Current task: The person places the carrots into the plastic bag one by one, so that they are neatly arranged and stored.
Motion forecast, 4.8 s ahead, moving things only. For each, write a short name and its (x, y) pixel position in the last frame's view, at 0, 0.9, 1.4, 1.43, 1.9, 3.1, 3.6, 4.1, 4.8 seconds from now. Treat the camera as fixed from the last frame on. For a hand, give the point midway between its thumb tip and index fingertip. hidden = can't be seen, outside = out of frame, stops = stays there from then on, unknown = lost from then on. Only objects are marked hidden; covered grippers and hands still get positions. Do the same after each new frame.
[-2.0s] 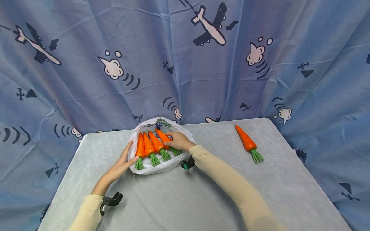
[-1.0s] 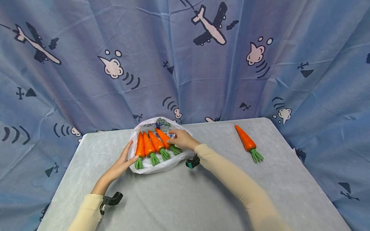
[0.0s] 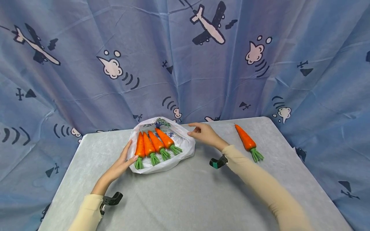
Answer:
right hand: (194, 129) (222, 134) (237, 132) (238, 132) (248, 129) (255, 140) stops

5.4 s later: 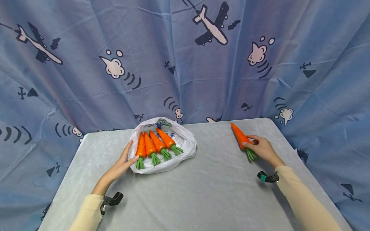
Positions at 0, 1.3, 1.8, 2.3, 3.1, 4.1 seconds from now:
orange toy carrot with green leaves: (242, 139) (227, 137) (220, 137) (212, 138) (203, 139) (194, 140)
right hand: (250, 139) (235, 137) (228, 138) (220, 138) (211, 140) (202, 141)

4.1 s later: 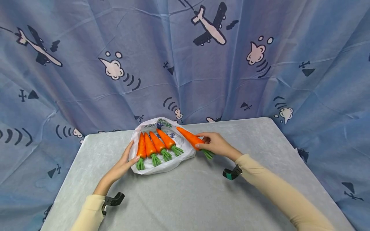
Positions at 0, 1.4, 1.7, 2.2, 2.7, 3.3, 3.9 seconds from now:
orange toy carrot with green leaves: (194, 140) (182, 137) (179, 136) (176, 135) stops
right hand: (201, 141) (189, 137) (186, 136) (183, 134) (181, 134) (181, 134) (182, 137)

